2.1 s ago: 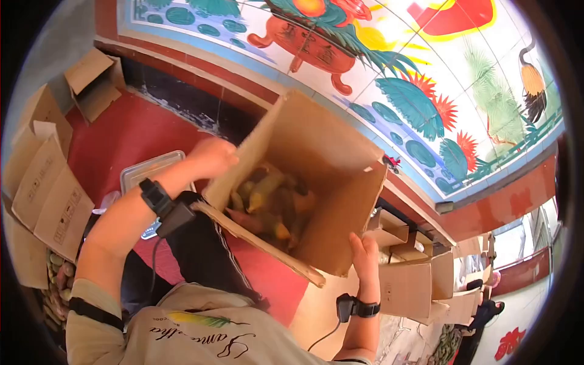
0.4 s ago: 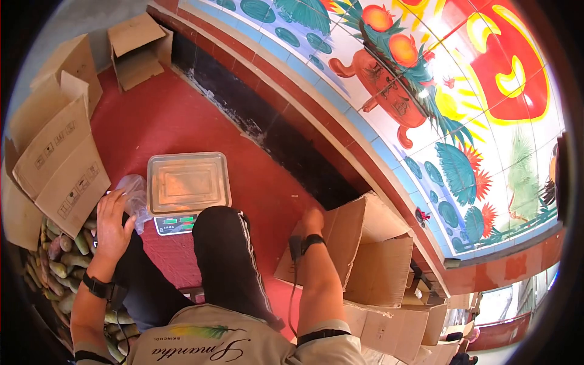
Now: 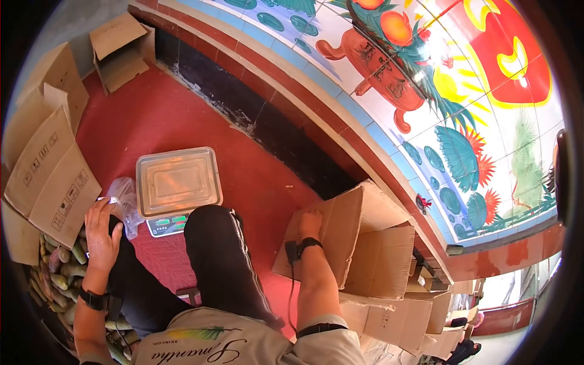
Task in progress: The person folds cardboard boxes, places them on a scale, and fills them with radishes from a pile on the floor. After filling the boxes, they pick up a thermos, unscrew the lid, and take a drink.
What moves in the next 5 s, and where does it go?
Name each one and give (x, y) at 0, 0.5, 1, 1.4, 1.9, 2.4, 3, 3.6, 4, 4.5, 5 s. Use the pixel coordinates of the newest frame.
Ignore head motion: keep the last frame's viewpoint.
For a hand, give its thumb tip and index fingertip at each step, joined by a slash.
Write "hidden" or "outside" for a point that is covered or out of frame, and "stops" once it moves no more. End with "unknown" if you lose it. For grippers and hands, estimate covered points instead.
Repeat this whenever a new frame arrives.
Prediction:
cardboard box of radishes: (351, 245) (349, 241) (349, 242) (349, 244) (348, 248) (352, 259) (362, 300) (365, 306) (366, 305) (364, 306) (357, 329)
left hand: (118, 225)/(110, 205) (121, 221)/(113, 202) (124, 218)/(115, 200) (126, 217)/(115, 202) (124, 217)/(114, 202) (118, 220)/(109, 204) (119, 221)/(113, 207) (125, 221)/(118, 210) (127, 216)/(123, 207) (134, 214)/(130, 205) (138, 211)/(135, 201)
right hand: (305, 216)/(306, 217) (305, 217)/(310, 214) (304, 215)/(310, 208) (304, 213)/(311, 206) (307, 212)/(312, 205) (310, 224)/(314, 215) (314, 284)/(316, 279) (319, 298)/(321, 297) (332, 288)/(339, 284) (330, 290)/(340, 281) (321, 322)/(326, 311)

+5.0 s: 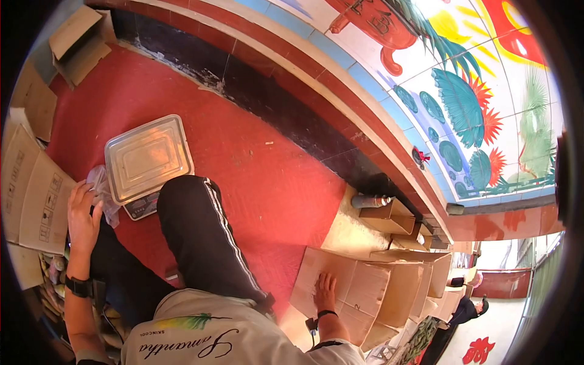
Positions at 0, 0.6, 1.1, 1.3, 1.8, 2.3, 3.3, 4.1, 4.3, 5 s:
empty open cardboard box: (36, 192) (36, 192) (36, 192) (36, 192) (21, 178) (27, 183) (18, 163) (117, 124) (105, 115) (105, 119)
right hand: (316, 290)/(320, 278) (322, 259)/(324, 257) unknown

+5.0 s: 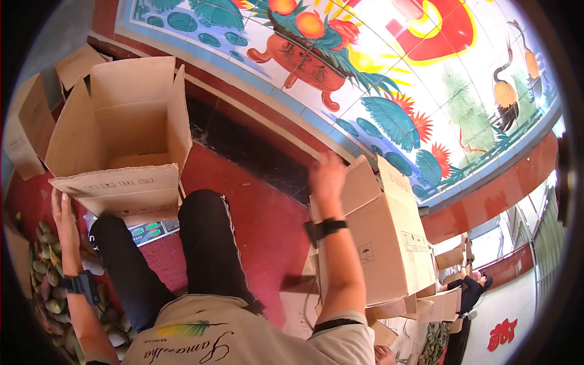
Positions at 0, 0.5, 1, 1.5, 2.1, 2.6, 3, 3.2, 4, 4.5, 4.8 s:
empty open cardboard box: (374, 237) (370, 236) (384, 225) (350, 201) (325, 201) (158, 362) hidden hidden hidden hidden (25, 259)
left hand: (61, 195)/(60, 183) (68, 219)/(57, 205) (75, 223)/(60, 205) (104, 244)/(86, 218) (145, 254)/(137, 228) (231, 262)/(210, 192) (123, 266)/(35, 165) unknown
right hand: (316, 172)/(324, 157) (367, 176)/(378, 169) (435, 153)/(449, 155) (435, 162)/(440, 177) (434, 176)/(435, 188) (553, 234)/(532, 236) unknown

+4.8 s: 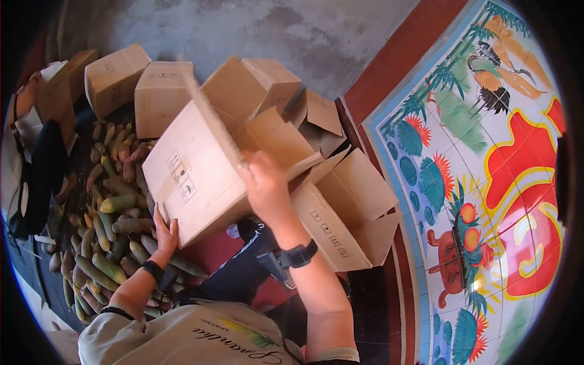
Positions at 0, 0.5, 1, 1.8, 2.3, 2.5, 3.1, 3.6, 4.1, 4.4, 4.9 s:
empty open cardboard box: (219, 155) (229, 160) (238, 168) (232, 133) (259, 125) (259, 139) (271, 141) (283, 145) (283, 152) stops
left hand: (172, 220)/(155, 203) (162, 191)/(159, 188) (179, 138)/(176, 138) (175, 94)/(176, 96) (202, 104)/(203, 107) (211, 135)/(211, 135) (229, 132)/(225, 129) (249, 148)/(248, 141) (259, 183)/(258, 183) (271, 192)/(270, 191) (264, 196)/(264, 193)
right hand: (243, 168)/(242, 159) (236, 211)/(230, 198) (243, 250)/(236, 237) (315, 257)/(315, 252) (336, 279)/(337, 275) (337, 283)/(337, 280) (342, 292)/(342, 289) (342, 294)/(342, 291) stops

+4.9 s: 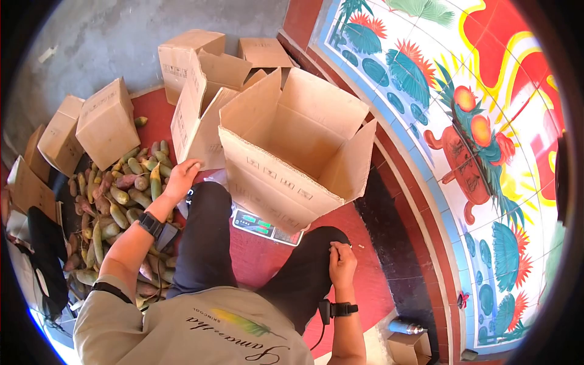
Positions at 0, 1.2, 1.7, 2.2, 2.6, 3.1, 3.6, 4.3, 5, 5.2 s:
left hand: (197, 166)/(200, 163) (191, 181)/(194, 172) (172, 192)/(173, 183) (177, 193)/(179, 184) (189, 188)/(190, 177) (205, 179)/(206, 169) (210, 118)/(214, 112) (238, 112)/(231, 110) (234, 121)/(229, 123) (241, 123)/(236, 131)
right hand: (334, 249)/(333, 245) (330, 248)/(331, 243) (328, 243)/(328, 239) (328, 243)/(327, 239) (328, 240)/(328, 238) (323, 238)/(324, 239) (375, 198)/(369, 199) (359, 165)/(362, 166) (370, 153)/(370, 151) (377, 156)/(377, 156)

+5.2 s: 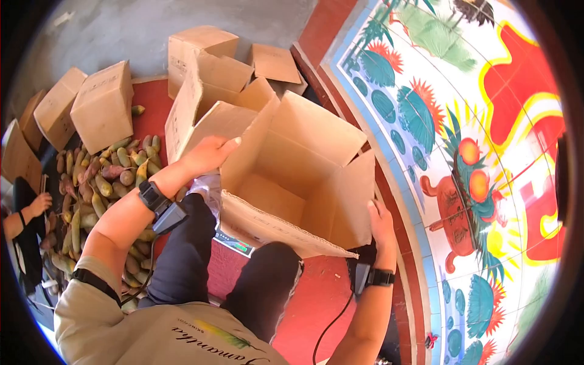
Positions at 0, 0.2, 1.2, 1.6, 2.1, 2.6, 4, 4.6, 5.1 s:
large green radish: (101, 253) (101, 253) (101, 253) (96, 252) (99, 254) (112, 201) (216, 283) (332, 225) hidden
left hand: (236, 146)/(230, 151) (214, 153)/(213, 163) (136, 249)/(132, 240) (116, 247)/(112, 239) (108, 252)/(105, 239) (108, 189)/(104, 181) (189, 255)/(211, 224) (106, 356)/outside (92, 329)/(99, 334)
right hand: (371, 202)/(371, 200) (381, 216)/(377, 214) (349, 277)/(351, 274) (351, 290)/(353, 288) (349, 288)/(352, 285) (350, 290)/(352, 286) (316, 303)/(310, 292) (356, 214)/(354, 231) (338, 214)/(344, 226)

